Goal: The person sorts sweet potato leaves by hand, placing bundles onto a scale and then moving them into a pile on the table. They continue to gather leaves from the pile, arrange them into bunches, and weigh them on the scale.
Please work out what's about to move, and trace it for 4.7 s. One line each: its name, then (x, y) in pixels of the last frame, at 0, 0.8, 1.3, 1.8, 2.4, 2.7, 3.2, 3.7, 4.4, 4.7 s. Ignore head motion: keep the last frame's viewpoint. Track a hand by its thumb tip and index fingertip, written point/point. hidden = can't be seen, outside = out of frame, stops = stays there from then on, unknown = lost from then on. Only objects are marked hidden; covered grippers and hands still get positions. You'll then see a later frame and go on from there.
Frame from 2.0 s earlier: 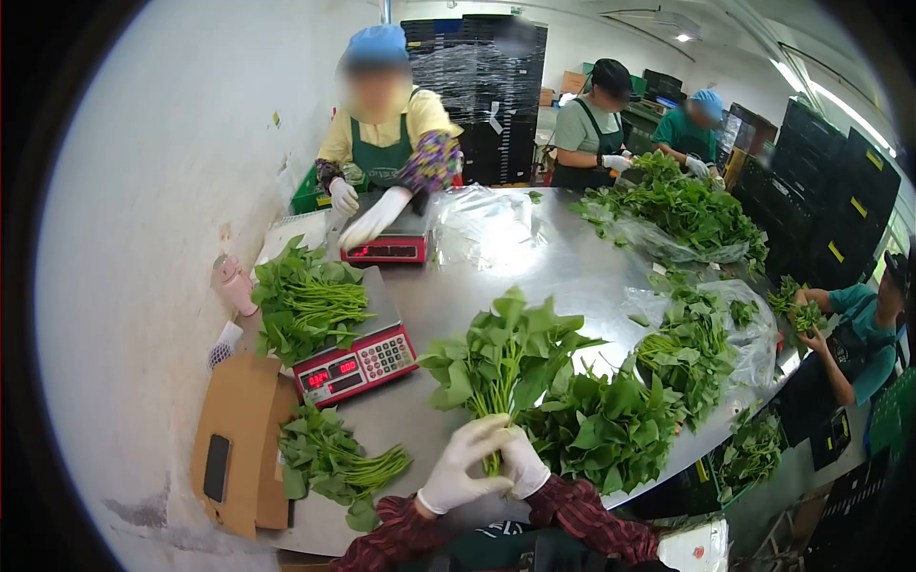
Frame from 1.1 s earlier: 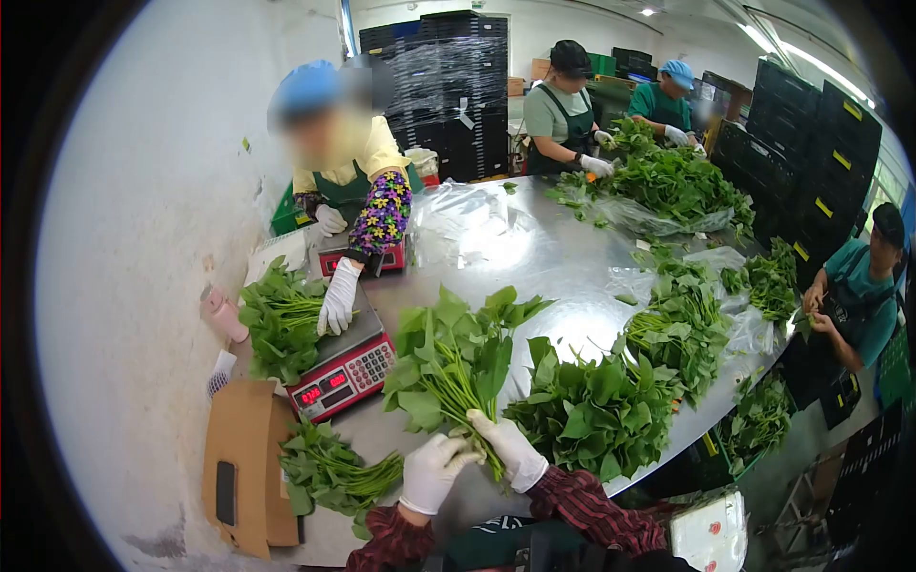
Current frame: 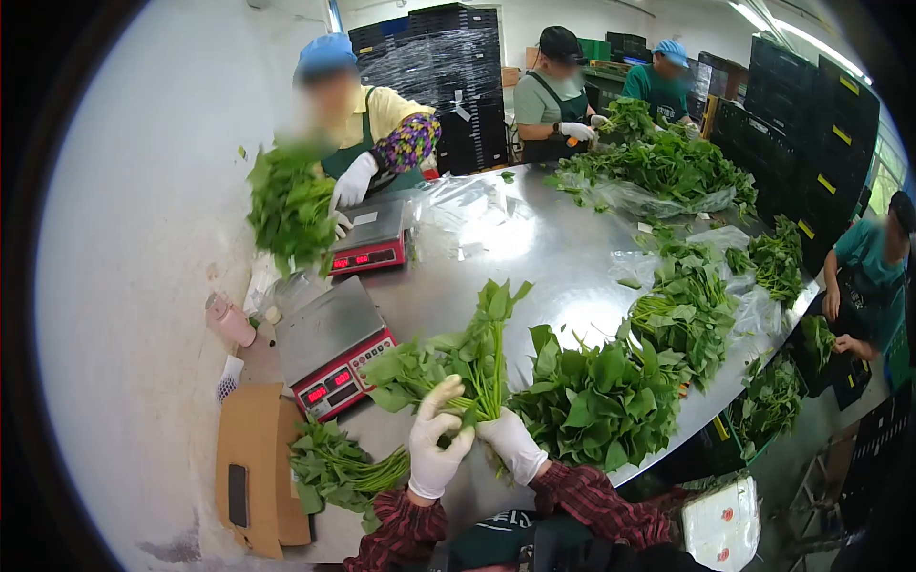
bunch of sweet potato leaves: (465, 360) (441, 368) (389, 366) (409, 378) (339, 467) (341, 470) (309, 459) (261, 436) (283, 317) (292, 318)
small bunch of sweet potato leaves: (341, 468) (341, 468) (341, 468) (341, 468) (331, 488) (332, 488) (300, 473) (248, 448) (273, 315) (286, 316)
single sweet potato leaf sprig: (405, 375) (483, 495) (769, 204) hidden hidden hidden hidden hidden hidden hidden
left hand: (467, 426)/(456, 428) (520, 495)/(493, 503) (649, 246)/(691, 219) (475, 451)/(503, 420) (391, 481)/(378, 454) (396, 488)/(393, 456) (258, 444)/(264, 436) (234, 444)/(239, 431) (327, 335)/(325, 292) (330, 329)/(327, 295)
right hand: (472, 425)/(478, 422) (470, 421)/(473, 422) (493, 424)/(498, 416) (480, 442)/(475, 428) (446, 459)/(460, 449) (448, 476)/(462, 467) (458, 480)/(472, 474) (453, 483)/(469, 474) (463, 475)/(478, 474) (460, 478)/(474, 475)

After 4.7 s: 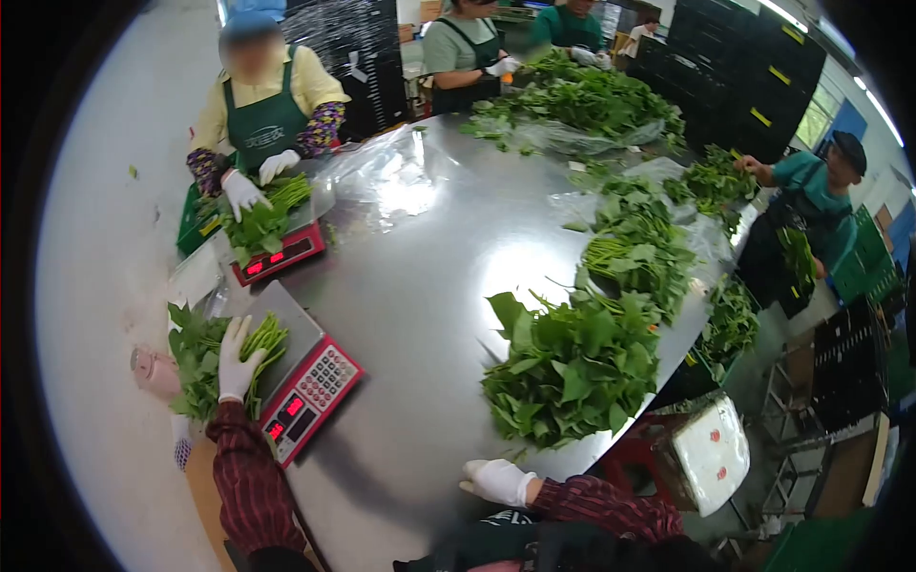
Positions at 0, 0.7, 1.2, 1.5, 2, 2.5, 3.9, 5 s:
large pile of sweet potato leaves: (572, 366) (572, 366) (570, 375) (581, 370) (527, 393) (457, 412) (443, 407) (448, 401)
left hand: (264, 358)/(249, 318) (552, 269)/(548, 262) (551, 340)/(537, 335) (561, 342)/(550, 334) (529, 368)/(529, 334) (431, 398)/(457, 359) (488, 402)/(501, 371) (442, 395)/(461, 377)
right hand: (463, 484)/(475, 475) (676, 266)/(677, 280) (608, 350)/(610, 350) (612, 364)/(599, 363) (556, 389)/(543, 401) (488, 452)/(500, 467) (470, 384)/(465, 380) (520, 369)/(529, 364)

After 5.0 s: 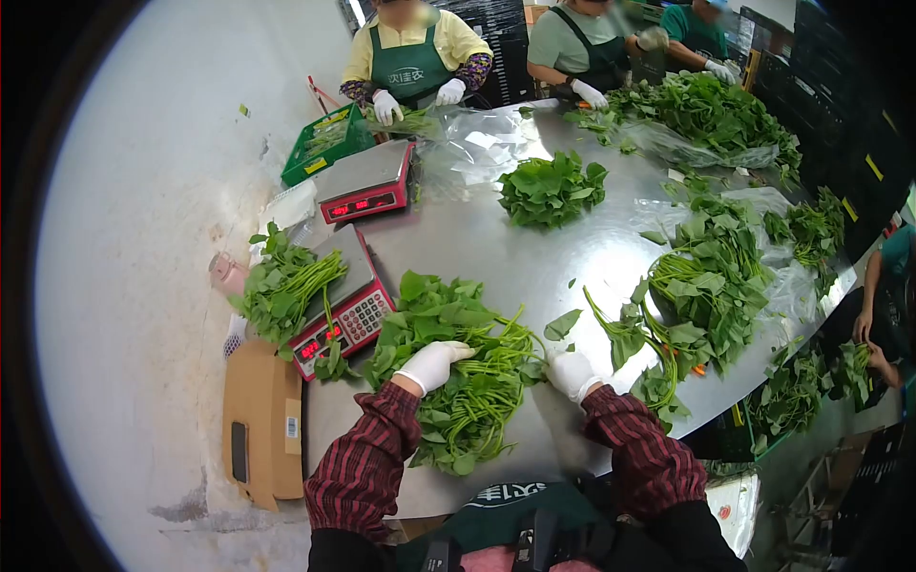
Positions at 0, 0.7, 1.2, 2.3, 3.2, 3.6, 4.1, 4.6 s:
large pile of sweet potato leaves: (458, 369) (451, 367) (442, 361) (448, 378) (441, 389) stops
long-stemmed bunch of sweet potato leaves: hidden hidden hidden (440, 350) (411, 363) (401, 356) (356, 367) (241, 347)
left hand: (448, 360)/(473, 350) (471, 378)/(472, 355) (477, 371)/(488, 356) (467, 392)/(478, 359) (410, 345)/(411, 327) (399, 348)/(396, 331) (330, 348)/(321, 329) (200, 348)/(202, 329)
right hand: (542, 363)/(553, 361) (504, 341)/(501, 333) (494, 380)/(496, 374) (497, 378)/(496, 382) (448, 362)/(455, 349) (442, 319)/(460, 325) (379, 315)/(388, 321) (515, 338)/(535, 344)

